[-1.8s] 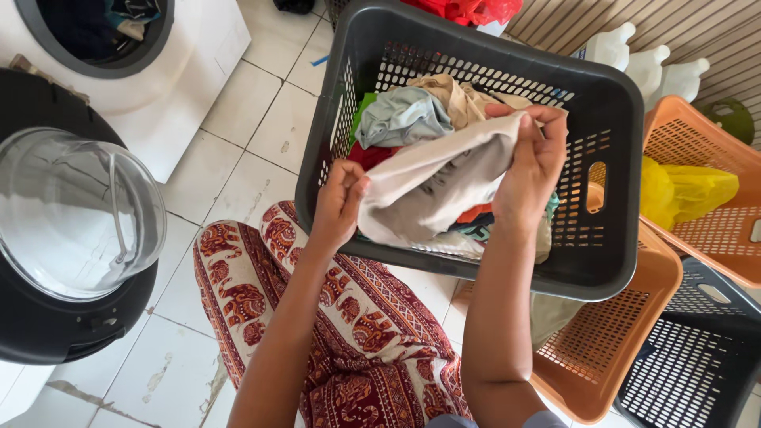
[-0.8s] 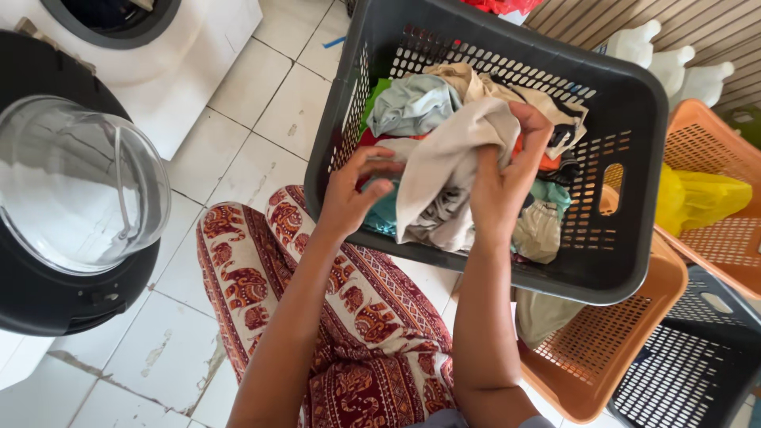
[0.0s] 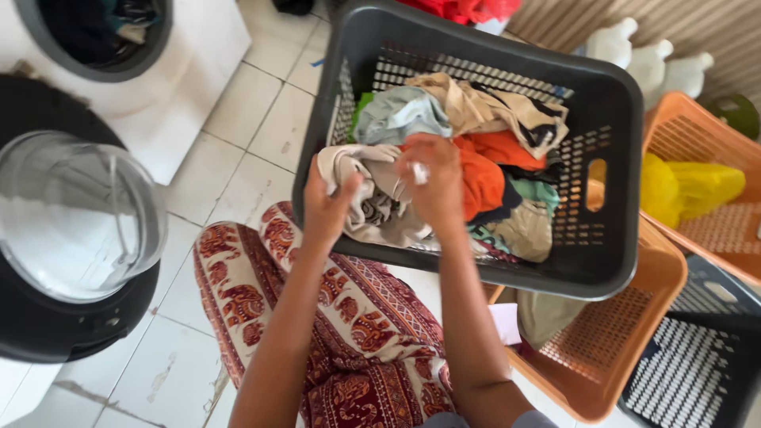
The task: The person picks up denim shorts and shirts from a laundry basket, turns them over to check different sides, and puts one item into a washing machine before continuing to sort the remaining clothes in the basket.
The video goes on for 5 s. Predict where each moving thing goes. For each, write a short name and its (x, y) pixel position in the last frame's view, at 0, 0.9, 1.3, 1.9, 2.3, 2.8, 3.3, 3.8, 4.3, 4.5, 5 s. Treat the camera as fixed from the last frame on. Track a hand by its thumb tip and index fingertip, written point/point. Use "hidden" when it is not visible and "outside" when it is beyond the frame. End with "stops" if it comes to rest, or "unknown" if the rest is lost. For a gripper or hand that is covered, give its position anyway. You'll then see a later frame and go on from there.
light beige shirt with black print: (378, 194) (413, 187) (412, 182) (350, 131) (362, 156) (414, 154) (409, 196) (376, 172) (411, 182) (432, 185) (377, 171)
left hand: (357, 176)/(346, 153) (385, 173)/(382, 147) (370, 147)/(380, 140) (280, 121)/(314, 94) (326, 135)/(332, 93) (354, 188)/(309, 117) (384, 158)/(387, 141) (325, 118)/(359, 114) (338, 121)/(326, 106) (420, 187)/(404, 163) (320, 101)/(321, 117)
right hand: (403, 166)/(405, 158) (472, 120)/(466, 124) (453, 131)/(479, 116) (391, 194)/(402, 159) (385, 185)/(394, 163) (511, 152)/(508, 163) (436, 173)/(459, 155) (415, 193)/(448, 163) (512, 154)/(505, 164) (485, 151)/(484, 160) (475, 159)/(482, 156)

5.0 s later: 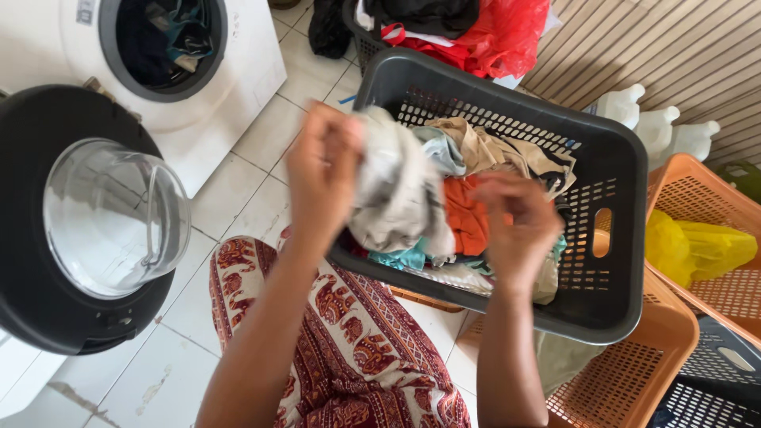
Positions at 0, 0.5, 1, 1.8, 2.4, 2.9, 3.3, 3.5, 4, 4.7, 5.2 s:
light beige shirt with black print: (395, 188) (381, 190) (391, 191) (410, 210) (401, 197) (401, 189) (464, 208) (467, 204) (431, 202) (458, 188) (401, 196)
left hand: (353, 124)/(351, 138) (348, 116)/(361, 129) (338, 113)/(360, 123) (384, 145)/(404, 145) (386, 154)/(372, 135) (411, 181)/(391, 130) (411, 249)/(403, 225) (407, 231)/(402, 223) (425, 218)/(422, 153) (424, 218)/(420, 199) (408, 188)/(382, 112)
right hand: (482, 186)/(489, 184) (426, 209)/(432, 201) (450, 199)/(456, 193) (463, 186)/(468, 180) (462, 198)/(475, 191) (432, 206)/(439, 192) (553, 172)/(556, 180) (577, 153)/(581, 156) (466, 187)/(471, 178) (507, 164)/(518, 145) (440, 195)/(450, 183)

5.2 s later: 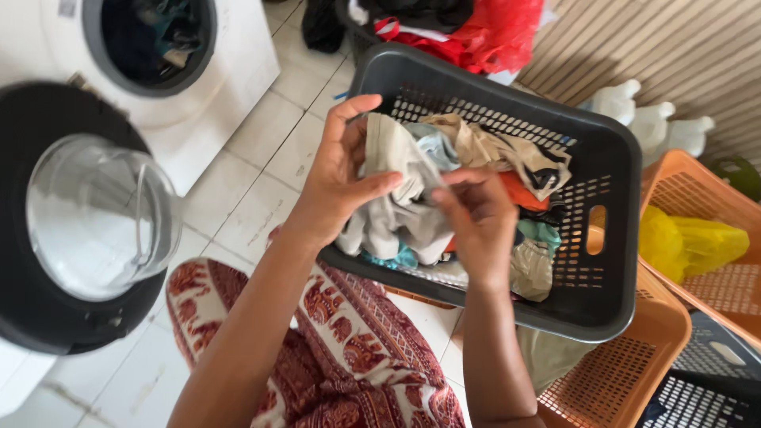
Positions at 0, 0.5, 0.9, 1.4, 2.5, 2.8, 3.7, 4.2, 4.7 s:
light beige shirt with black print: (398, 193) (414, 206) (406, 198) (404, 192) (434, 213) (419, 212) (421, 216) (418, 217) (409, 220)
large dark grey laundry basket: (485, 190) (485, 190) (485, 190) (485, 190) (485, 190) (485, 190) (510, 194) (500, 181) (486, 183)
left hand: (405, 184)/(380, 106) (401, 172)/(397, 139) (391, 174)/(384, 105) (406, 193)/(393, 116) (425, 188)/(416, 185) (409, 178)/(402, 184) (369, 212)/(370, 193) (363, 206)/(363, 202) (363, 230)/(357, 225)
right hand: (439, 192)/(449, 179) (464, 187)/(479, 176) (444, 195)/(475, 180) (468, 182)/(463, 173) (468, 201)/(490, 186) (416, 221)/(465, 183) (471, 235)/(485, 218) (451, 240)/(464, 226) (452, 247)/(464, 232)

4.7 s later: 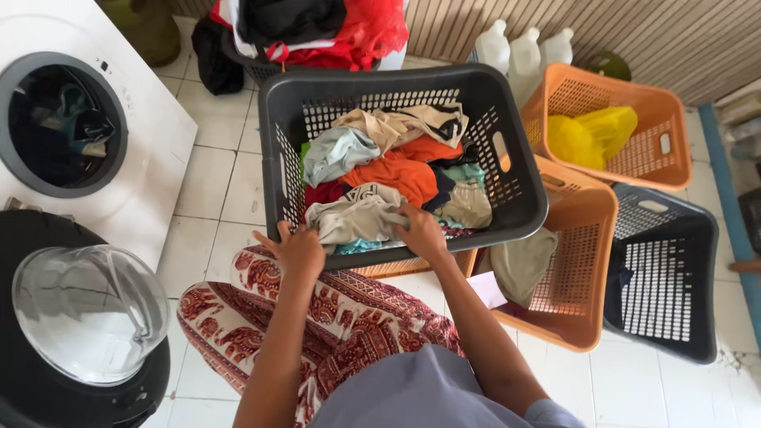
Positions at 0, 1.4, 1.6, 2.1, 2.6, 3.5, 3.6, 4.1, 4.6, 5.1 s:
light beige shirt with black print: (354, 218) (344, 210) (334, 190) (308, 203) (333, 207) (358, 206) (343, 210) (319, 203) (361, 184) (339, 167)
left hand: (322, 242)/(316, 240) (344, 243)/(341, 237) (307, 214)/(300, 216) (253, 192)/(282, 182) (302, 206)/(326, 166) (301, 211)/(306, 188) (285, 214)/(299, 188) (291, 183)/(298, 169) (281, 176)/(266, 170) (269, 208)/(272, 185)
right hand: (396, 223)/(400, 208) (377, 183)/(367, 168) (345, 177)/(341, 158) (379, 229)/(363, 201) (351, 198)/(342, 164) (399, 174)/(393, 155) (387, 182)/(381, 162) (359, 188)/(342, 155) (408, 154)/(375, 133) (418, 141)/(408, 138)

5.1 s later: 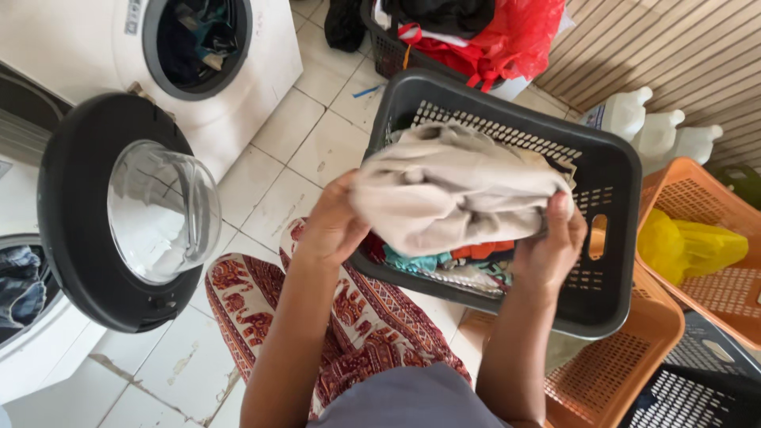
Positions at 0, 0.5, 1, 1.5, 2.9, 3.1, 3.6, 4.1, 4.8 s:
light beige shirt with black print: (458, 190) (420, 211) (438, 210) (430, 207) (436, 214) (461, 237) (467, 234) (474, 224) (418, 189)
left hand: (374, 199)/(384, 177) (390, 188)/(412, 165) (408, 214)/(406, 199) (413, 193)/(417, 182) (378, 137)/(376, 131) (426, 175)/(420, 171) (433, 218)/(446, 207) (434, 217)/(428, 207) (419, 164)/(383, 159)
right hand: (553, 202)/(540, 192) (464, 221)/(466, 194) (483, 202)/(482, 210) (437, 231)/(478, 173) (524, 218)/(513, 207) (529, 207)/(515, 192) (527, 215)/(518, 203) (539, 217)/(523, 181) (426, 245)/(439, 223)

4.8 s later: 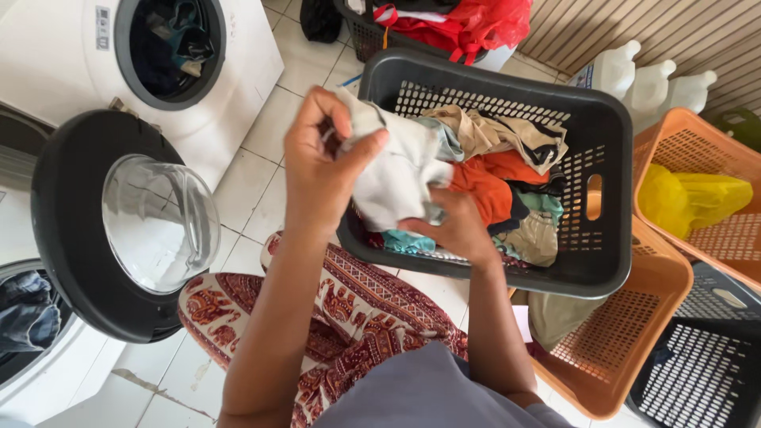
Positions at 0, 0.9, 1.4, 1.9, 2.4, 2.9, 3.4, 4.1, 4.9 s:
light beige shirt with black print: (392, 166) (462, 203) (415, 186) (439, 209) (464, 197) (454, 197) (385, 217) (404, 207) (467, 211)
left hand: (383, 138)/(347, 137) (450, 215)/(435, 192) (387, 155)/(392, 160) (432, 194)/(419, 180) (432, 177)/(424, 180) (439, 192)/(428, 190) (397, 171)/(374, 144) (383, 165)/(377, 155) (438, 204)/(414, 172)
right hand: (411, 222)/(422, 199) (479, 178)/(488, 167) (436, 195)/(464, 164) (481, 176)/(478, 164) (506, 185)/(509, 150) (479, 190)/(498, 149) (428, 239)/(418, 219) (427, 239)/(437, 218) (499, 216)/(513, 168)

